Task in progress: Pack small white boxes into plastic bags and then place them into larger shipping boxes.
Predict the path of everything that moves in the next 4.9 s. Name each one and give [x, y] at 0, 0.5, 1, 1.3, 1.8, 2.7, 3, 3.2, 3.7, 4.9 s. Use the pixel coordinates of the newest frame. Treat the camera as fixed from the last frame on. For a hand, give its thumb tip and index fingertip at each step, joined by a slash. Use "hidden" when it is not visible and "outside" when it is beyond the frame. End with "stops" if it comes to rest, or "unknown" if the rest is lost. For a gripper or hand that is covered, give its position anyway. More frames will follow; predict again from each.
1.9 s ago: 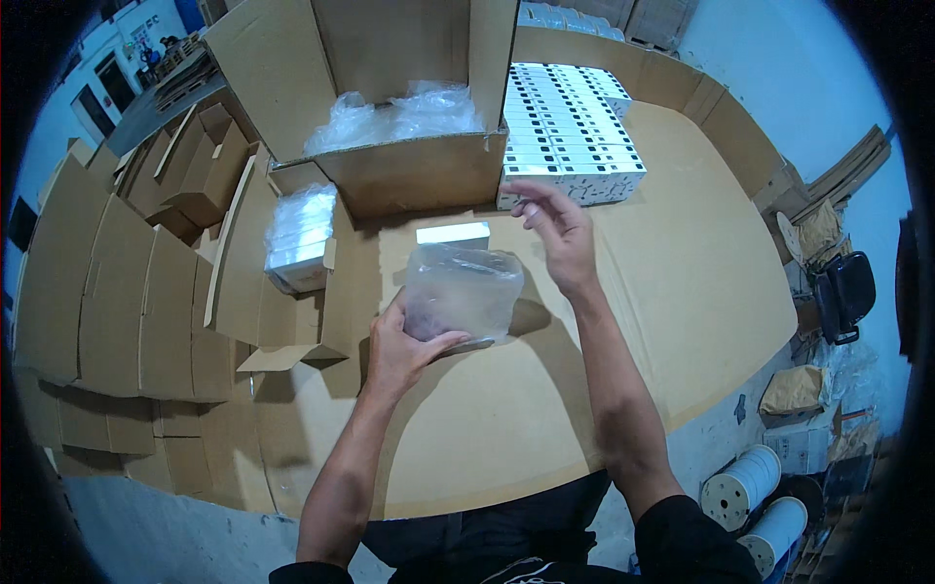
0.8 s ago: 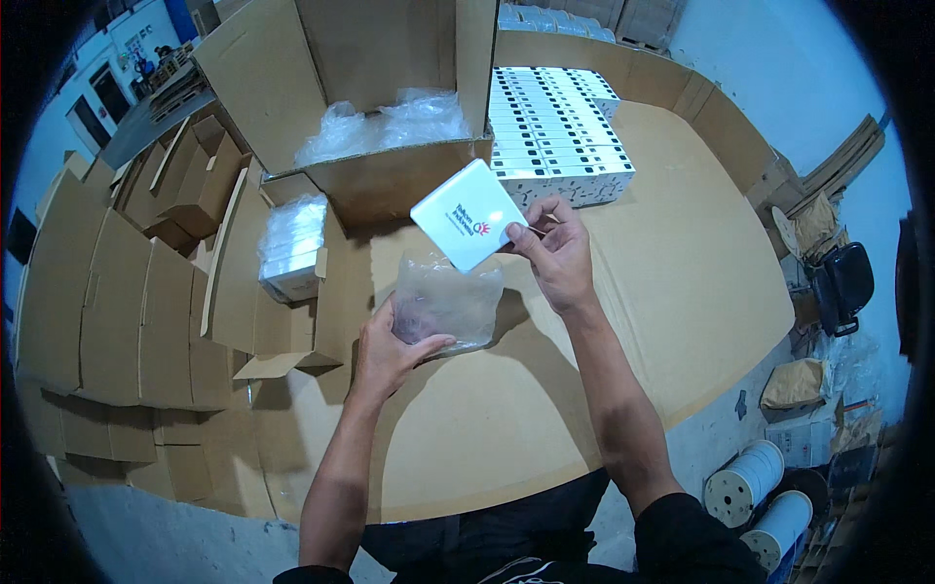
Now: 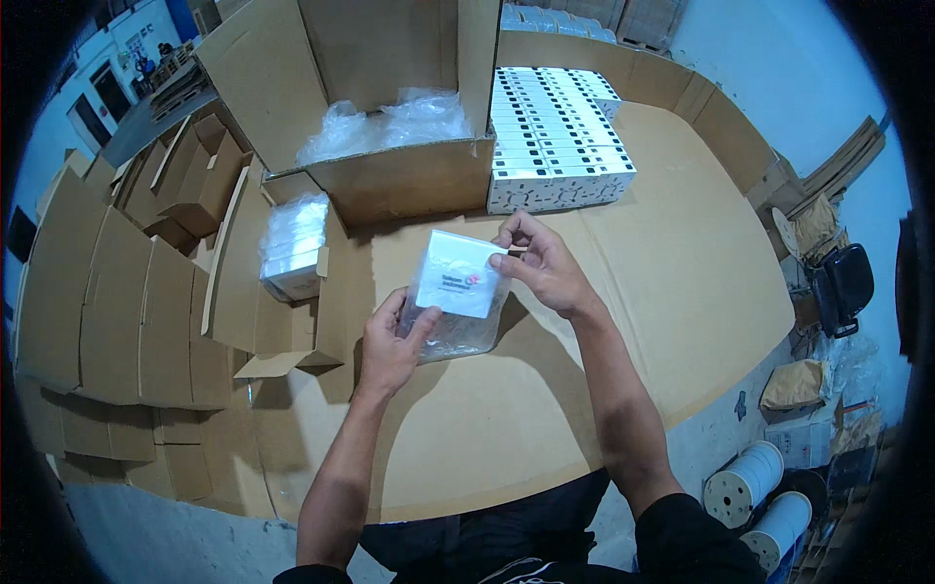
small white box with logo: [459, 274] [438, 288] [442, 299] [439, 278] [446, 276] [452, 277] [454, 276] [456, 276] [452, 277] [449, 277]
clear plastic bag: [454, 307] [439, 302] [438, 290] [434, 266] [434, 267] [447, 274] stops
left hand: [439, 311]/[430, 298] [414, 291]/[412, 283] [398, 271]/[400, 263] [386, 257]/[396, 250] [382, 262]/[397, 251] [424, 265]/[422, 262] [419, 257]/[414, 262] [420, 258]/[415, 263] [401, 257]/[396, 264] [442, 310]/[426, 279]
right hand: [490, 261]/[501, 247] [479, 267]/[477, 263] [466, 252]/[454, 256] [461, 261]/[453, 234] [461, 284]/[456, 241] [475, 257]/[485, 264] [481, 247]/[493, 252] [498, 244]/[492, 229] [480, 269]/[472, 252] [492, 265]/[481, 251]

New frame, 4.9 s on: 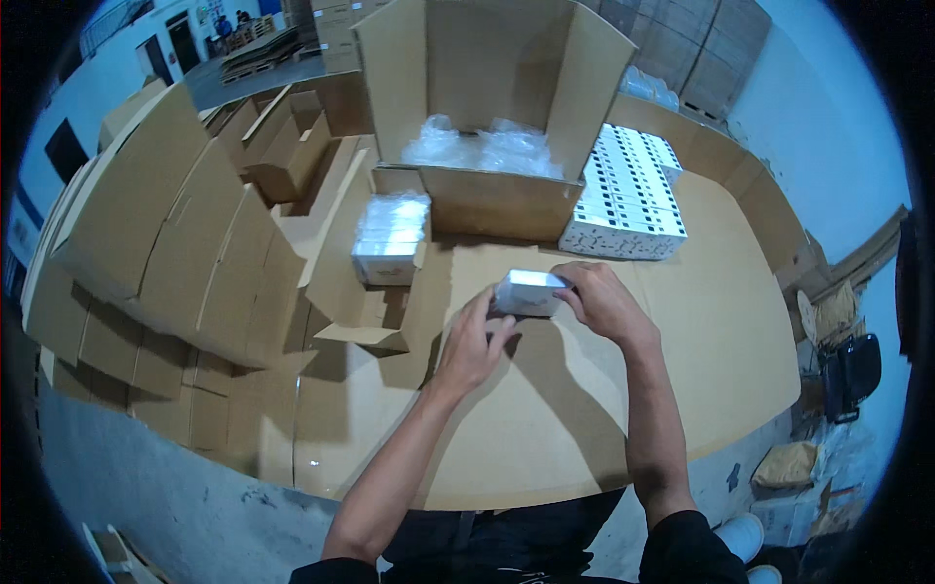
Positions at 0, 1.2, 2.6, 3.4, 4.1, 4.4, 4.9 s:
small white box with logo: [529, 293] [391, 262] [382, 274] stops
clear plastic bag: [527, 293] [391, 262] [380, 273] stops
small white box with logo: [673, 174] [673, 174] [673, 174] [667, 178] [704, 249] [659, 280] [518, 270]
left hand: [511, 322]/[502, 292] [495, 384]/[493, 355] [476, 358]/[479, 332] [478, 287]/[481, 268] [490, 290]/[491, 271] [496, 291]/[493, 268] [487, 275]/[484, 264]
right hand: [564, 292]/[557, 278] [434, 254]/[425, 235] [626, 227]/[621, 220] [667, 186]/[679, 165] [706, 257]/[713, 244] [665, 290]/[674, 276] [532, 297]/[535, 282]

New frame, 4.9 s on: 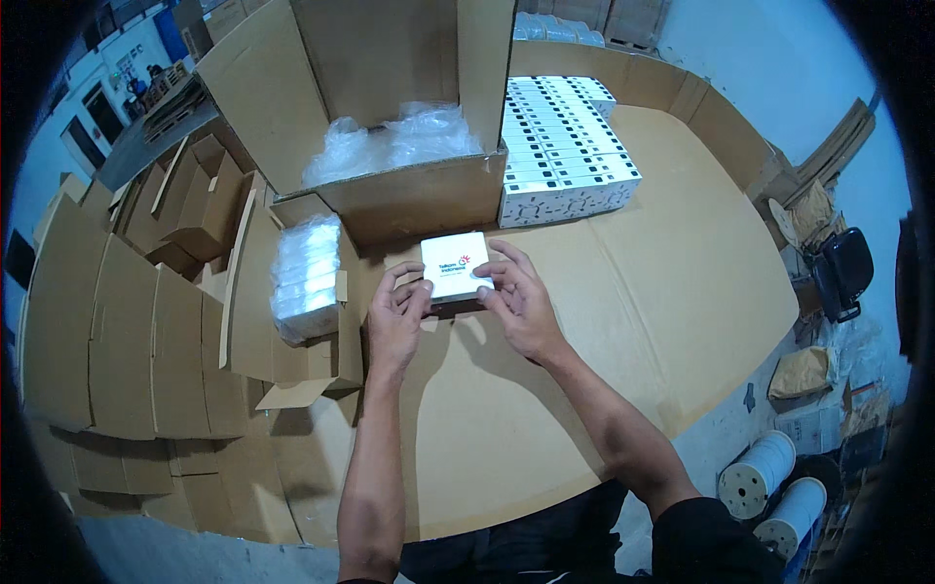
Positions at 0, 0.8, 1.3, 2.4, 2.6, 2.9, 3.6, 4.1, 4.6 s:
clear plastic bag: hidden hidden hidden [401, 92] [388, 64] [435, 149] [464, 351] [475, 363] [483, 357]
left hand: [426, 281]/[421, 269] [432, 300]/[423, 272] [415, 202]/[407, 190] [391, 70]/[381, 64] [362, 43]/[353, 41] [372, 134]/[379, 128] [410, 320]/[420, 333] [436, 328]/[427, 332] [450, 333]/[438, 334]
right hand: [480, 292]/[478, 275] [484, 292]/[490, 256] [511, 302]/[510, 266] [500, 307]/[504, 272] [498, 304]/[501, 273] [527, 280]/[524, 269] [494, 311]/[493, 309] [503, 315]/[509, 311] [521, 299]/[524, 299]

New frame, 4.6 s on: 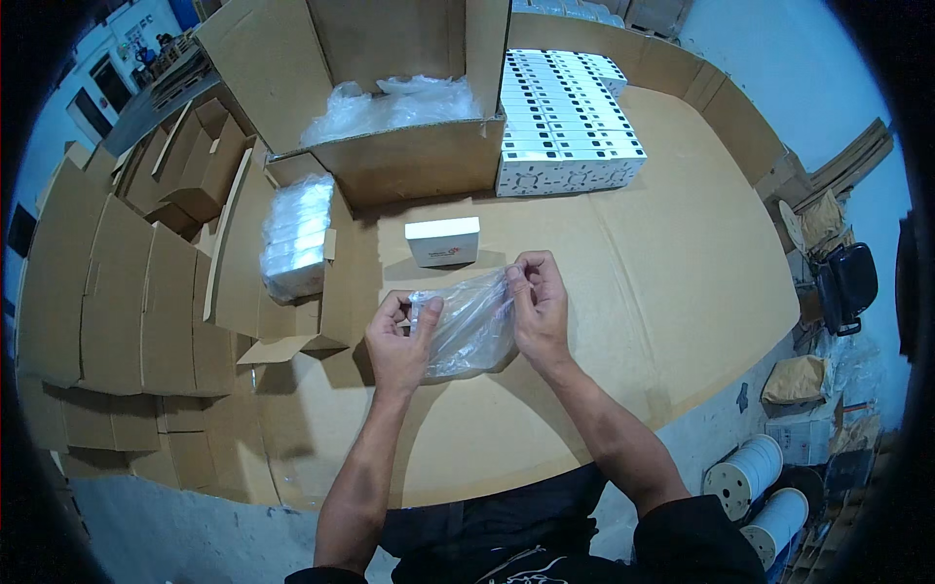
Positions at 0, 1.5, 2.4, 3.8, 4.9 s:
left hand: [435, 299]/[423, 300] [363, 295]/[373, 295] [452, 320]/[435, 303] [436, 306]/[418, 295] [431, 300]/[423, 304]
right hand: [509, 268]/[513, 269] [490, 289]/[493, 292] [504, 280]/[507, 273] [496, 299]/[500, 294] [483, 297]/[489, 272]

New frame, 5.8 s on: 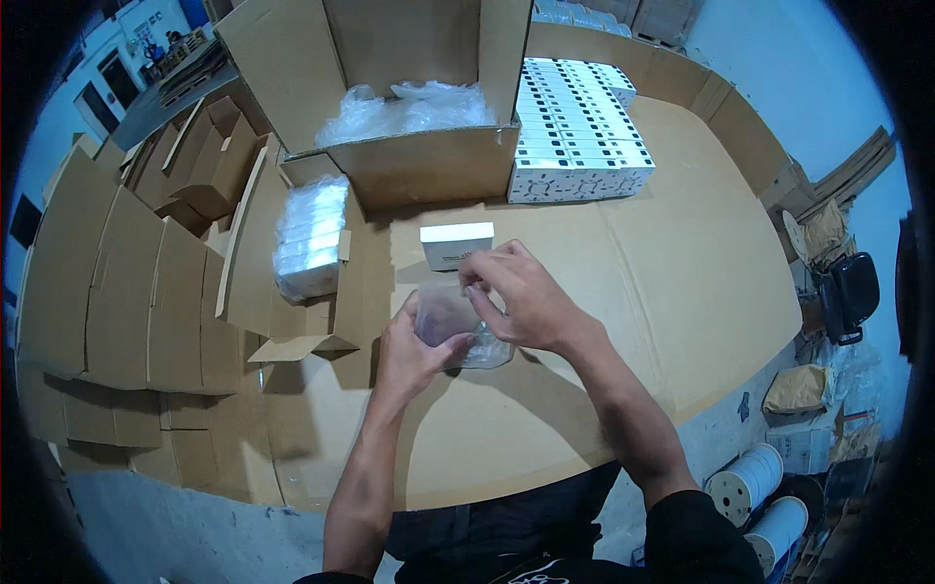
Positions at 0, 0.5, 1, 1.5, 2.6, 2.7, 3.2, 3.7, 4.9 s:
small white box with logo: [456, 244] [456, 244] [456, 244] [456, 244] [498, 204] [492, 210] [484, 235] [472, 265] [455, 264]
clear plastic bag: [459, 324] [452, 315] [454, 310] [460, 309] [459, 302] [458, 304] [457, 303] [463, 309] [455, 306]
left hand: [473, 335]/[446, 304] [474, 343]/[446, 301] [477, 346]/[446, 301] [473, 349]/[446, 300] [469, 346]/[442, 298] [468, 345]/[440, 297] [466, 342]/[437, 295] [468, 334]/[439, 290] [410, 266]/[411, 265]
right hand: [474, 298]/[475, 288] [465, 311]/[463, 301] [482, 327]/[456, 294] [480, 297]/[454, 251] [530, 228]/[540, 225] [525, 233]/[536, 229] [523, 241]/[533, 232] [504, 253]/[515, 242] [488, 264]/[487, 262]

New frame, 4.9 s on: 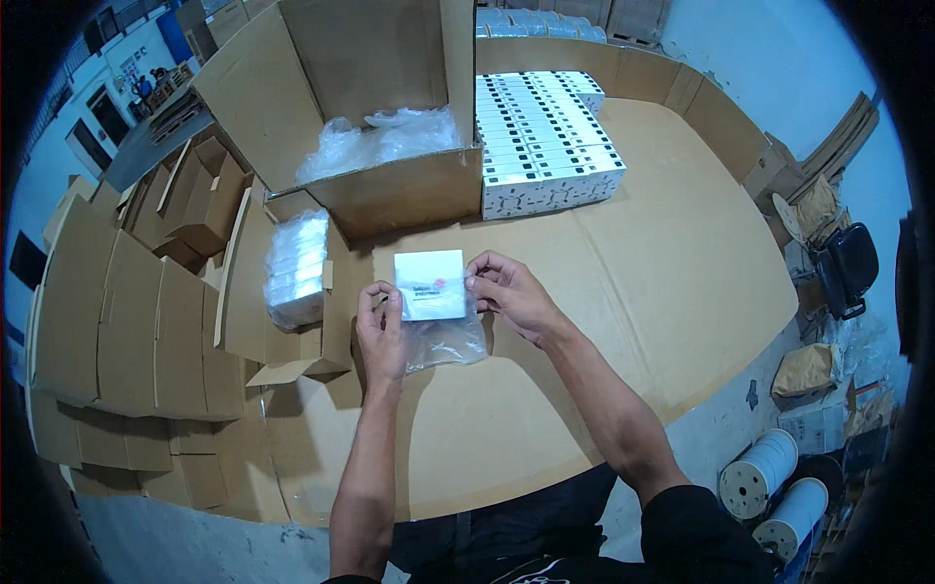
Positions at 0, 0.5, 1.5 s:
clear plastic bag: [437, 324] [424, 296] [428, 299]
right hand: [465, 282]/[463, 280] [471, 267]/[472, 260] [460, 278]/[443, 263]

